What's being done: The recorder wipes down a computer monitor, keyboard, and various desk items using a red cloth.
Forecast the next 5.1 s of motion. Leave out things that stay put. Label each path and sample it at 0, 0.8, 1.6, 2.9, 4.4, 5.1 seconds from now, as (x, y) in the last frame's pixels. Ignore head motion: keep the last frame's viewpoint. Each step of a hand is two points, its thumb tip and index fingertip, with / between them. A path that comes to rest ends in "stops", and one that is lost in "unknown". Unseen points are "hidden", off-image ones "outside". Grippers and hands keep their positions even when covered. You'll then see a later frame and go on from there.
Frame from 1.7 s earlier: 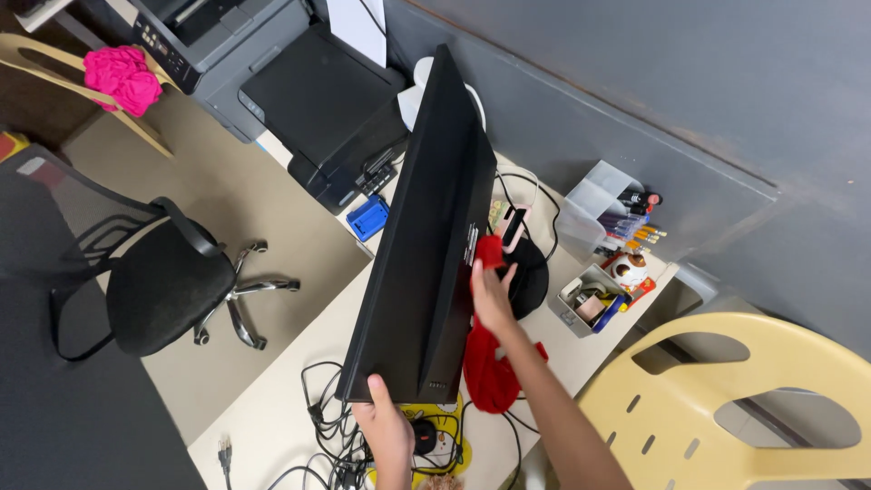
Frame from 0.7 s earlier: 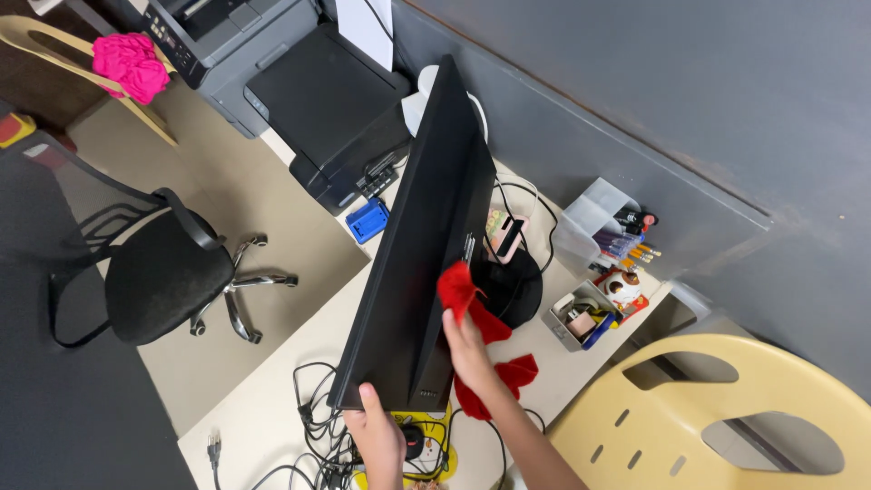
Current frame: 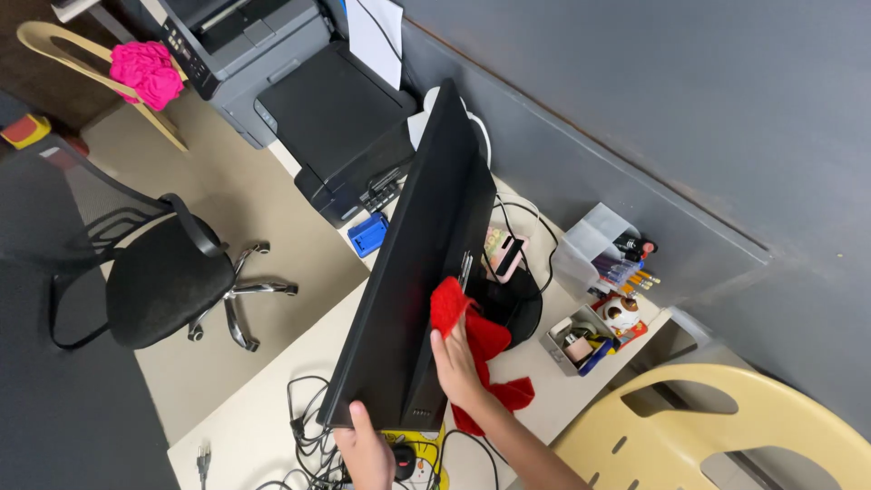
red cloth: (476, 338) (492, 310) (502, 356) (498, 276) (485, 274) (506, 268)
black computer monitor: (415, 269) (446, 270) (476, 294) (433, 259) (406, 244) (403, 252)
left hand: (357, 403)/(360, 383) (385, 411)/(381, 394) (432, 454)/(410, 408) (403, 252)/(397, 206) (367, 251)/(355, 208) (357, 258)/(342, 223)
right hand: (441, 322)/(451, 293) (469, 260)/(477, 243) (494, 325)/(498, 296) (472, 174)/(477, 167) (468, 185)/(471, 179) (458, 262)/(462, 263)

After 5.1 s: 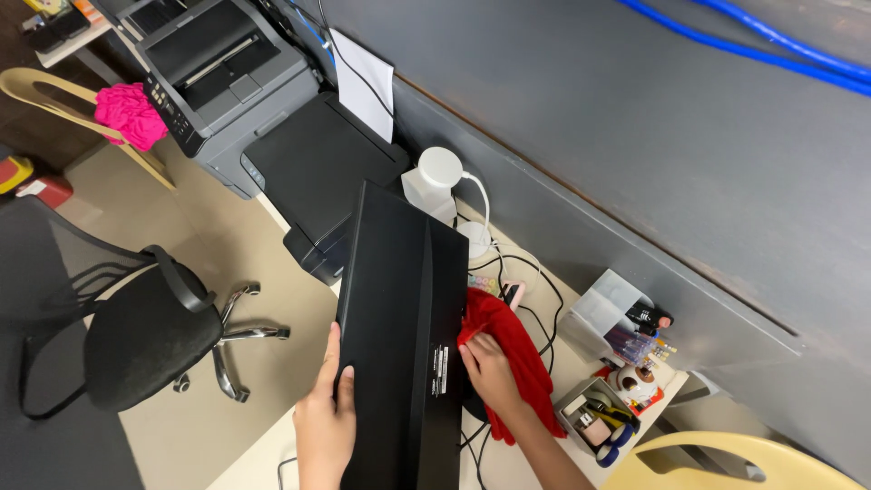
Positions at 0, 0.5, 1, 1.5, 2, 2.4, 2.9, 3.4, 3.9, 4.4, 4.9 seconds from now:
red cloth: (514, 351) (512, 358) (510, 356) (511, 370) (571, 476) (543, 477) (534, 483) outside outside outside outside
black computer monitor: (401, 347) (401, 351) (405, 360) (405, 378) (431, 396) (471, 388) (492, 368) (508, 394) (504, 386) stops
left hand: (349, 373)/(331, 328) (350, 375)/(332, 329) (354, 375)/(338, 330) (353, 385)/(332, 342) (389, 396)/(370, 349) (463, 385)/(446, 334) (500, 381)/(490, 319) (546, 411)/(555, 374) (542, 445)/(544, 419) (517, 413)/(508, 397) (522, 417)/(516, 399)
right hand: (462, 346)/(465, 345) (465, 352)/(465, 349) (451, 320)/(454, 310) (470, 404)/(474, 395) (632, 474)/(593, 437) (562, 468)/(563, 409) (496, 382)/(491, 357) (496, 409)/(518, 383) (509, 422)/(513, 395) (537, 441)/(555, 414) (518, 386)/(528, 366)

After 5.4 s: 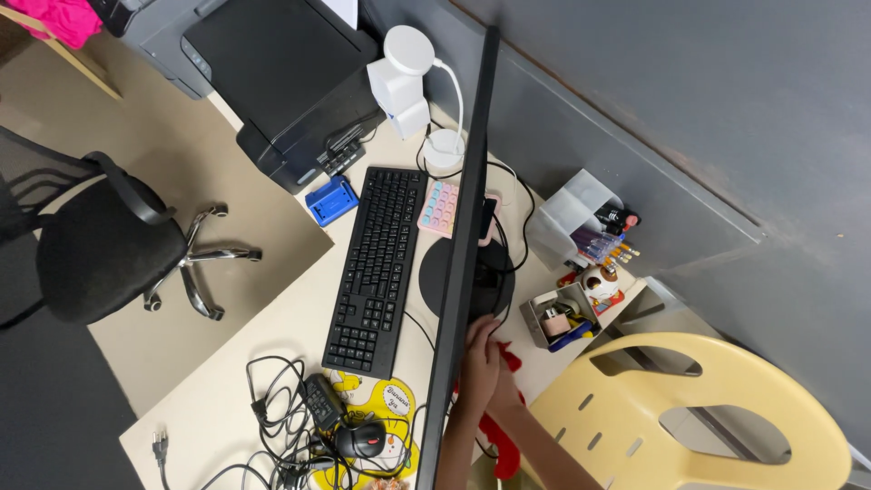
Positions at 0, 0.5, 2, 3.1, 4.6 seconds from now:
red cloth: (501, 415) (499, 404) (494, 463) outside outside
left hand: (493, 342)/(496, 322) (483, 408)/(482, 389) outside/(497, 453) outside outside
right hand: (478, 375)/(476, 351) (483, 358)/(482, 331) (501, 486)/(498, 456) outside outside

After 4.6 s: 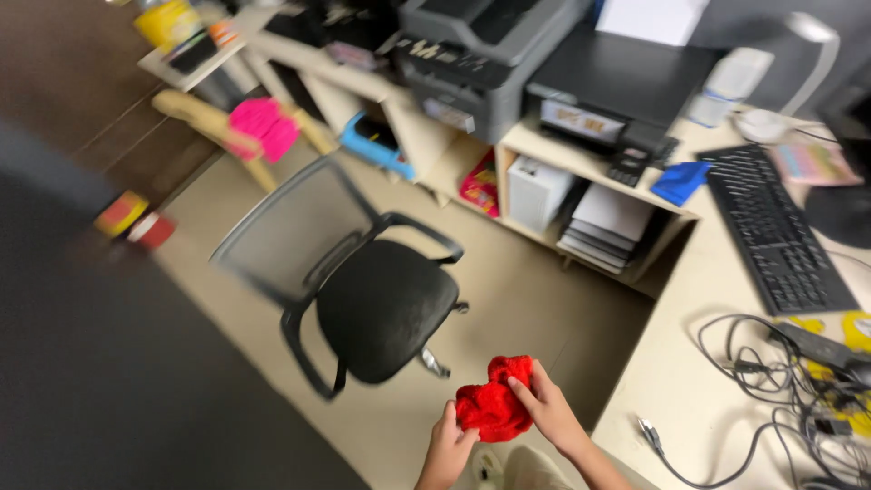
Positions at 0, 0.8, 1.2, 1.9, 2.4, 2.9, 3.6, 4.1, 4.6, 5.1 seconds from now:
red cloth: (495, 402) (653, 245) (847, 204) (797, 267) (803, 254) (774, 302) (786, 273) (800, 266) (803, 264) (822, 267)
pink calculator with pastel keys: (814, 163) (814, 163) (814, 163) (797, 147) (814, 135) (822, 118) (834, 113) (848, 115) (859, 101) outside
left hand: (478, 427)/(465, 402) (618, 244)/(632, 232) (750, 198)/(767, 196) (778, 196)/(791, 166) (779, 188)/(791, 153) (768, 180)/(767, 149) (756, 183)/(760, 154) (760, 191)/(770, 159) (756, 184)/(773, 153) (771, 201)/(786, 162)
right hand: (512, 381)/(509, 368) (691, 234)/(698, 228) outside (793, 210)/(814, 209) (802, 198)/(813, 202) (779, 212)/(794, 216) (820, 232)/(824, 239) (809, 245)/(819, 239) stops

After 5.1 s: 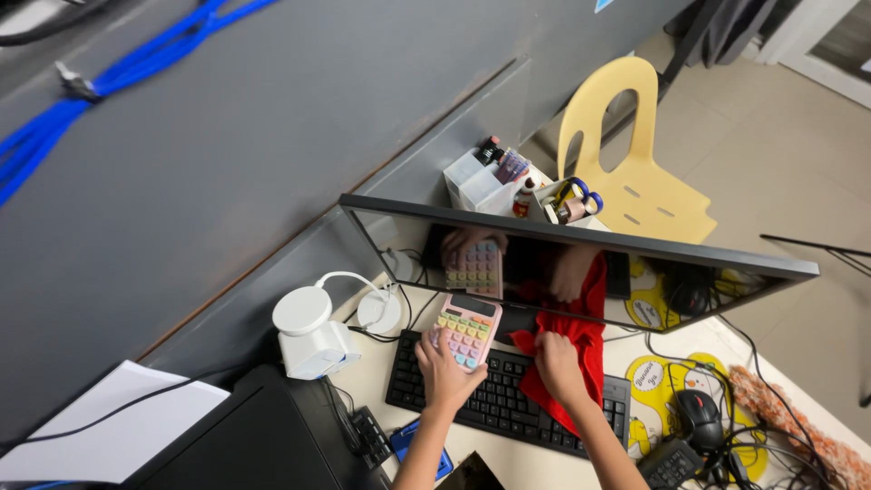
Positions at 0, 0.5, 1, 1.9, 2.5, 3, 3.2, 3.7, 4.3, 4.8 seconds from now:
red cloth: (569, 365) (558, 364) (562, 378) (571, 384) (517, 350) (491, 324) (480, 318) (449, 313) (460, 326) (477, 334)
pink calculator with pastel keys: (464, 331) (489, 337) (487, 350) (424, 314) stops
white gooseneck desk lamp: (336, 299) (336, 299) (336, 299) (336, 299) (336, 299) (336, 299) (336, 299) (336, 307) (341, 338) (388, 414)
left hand: (482, 367)/(444, 328) (516, 359)/(498, 341) (510, 343)/(521, 338) (434, 312)/(446, 304) (383, 295)/(392, 287) (378, 295)/(389, 280) (370, 300)/(378, 284) (365, 315)/(359, 301) (371, 297)/(375, 295) (384, 354)/(399, 355)
right hand: (543, 351)/(540, 342) (593, 367)/(595, 352) (644, 349)/(643, 346) (529, 325)/(529, 324) (439, 300)/(439, 300) (420, 292)/(415, 289) (411, 285)/(401, 282) (421, 299)/(415, 290) (508, 325)/(495, 308) (486, 372)/(478, 362)

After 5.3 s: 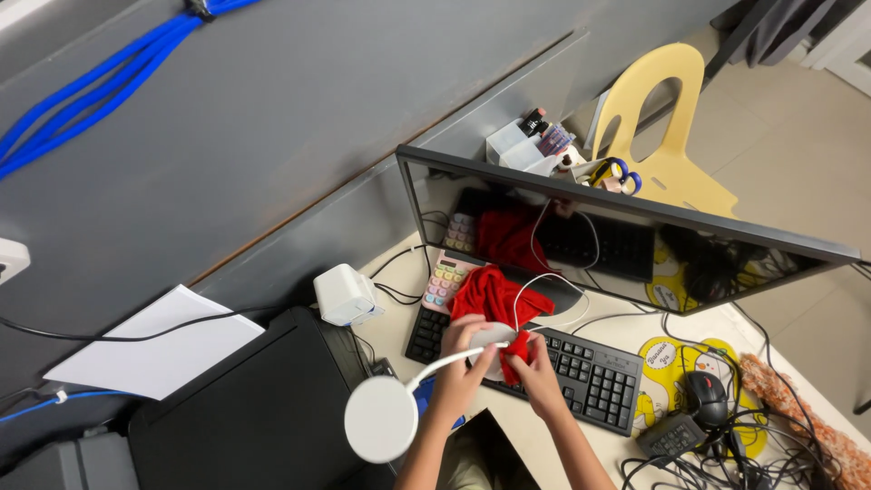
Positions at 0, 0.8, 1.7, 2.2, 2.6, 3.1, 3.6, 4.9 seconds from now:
red cloth: (497, 302) (513, 326) (516, 348) (496, 311) (492, 309) (480, 302) stops
white gooseneck desk lamp: (422, 378) (448, 398) (424, 371) (427, 307) (427, 302) (404, 279) (409, 288) (398, 278)
white charging cable: (547, 289) (584, 344) (585, 345) (494, 296) (477, 271) (459, 258) (460, 259) (465, 251)
left hand: (489, 344)/(489, 332) (546, 387)/(537, 374) (427, 308)/(417, 301) (392, 256)/(392, 252) (400, 262)/(382, 252) (401, 285)/(374, 272) (411, 312)/(404, 299) (391, 306)/(388, 288)
right hand: (510, 353)/(519, 340) (552, 384)/(544, 380) (563, 367)/(554, 362) (455, 341)/(452, 325) (444, 324)/(443, 308) (426, 299)/(426, 302) (426, 310)/(424, 309) (432, 317)/(435, 305)

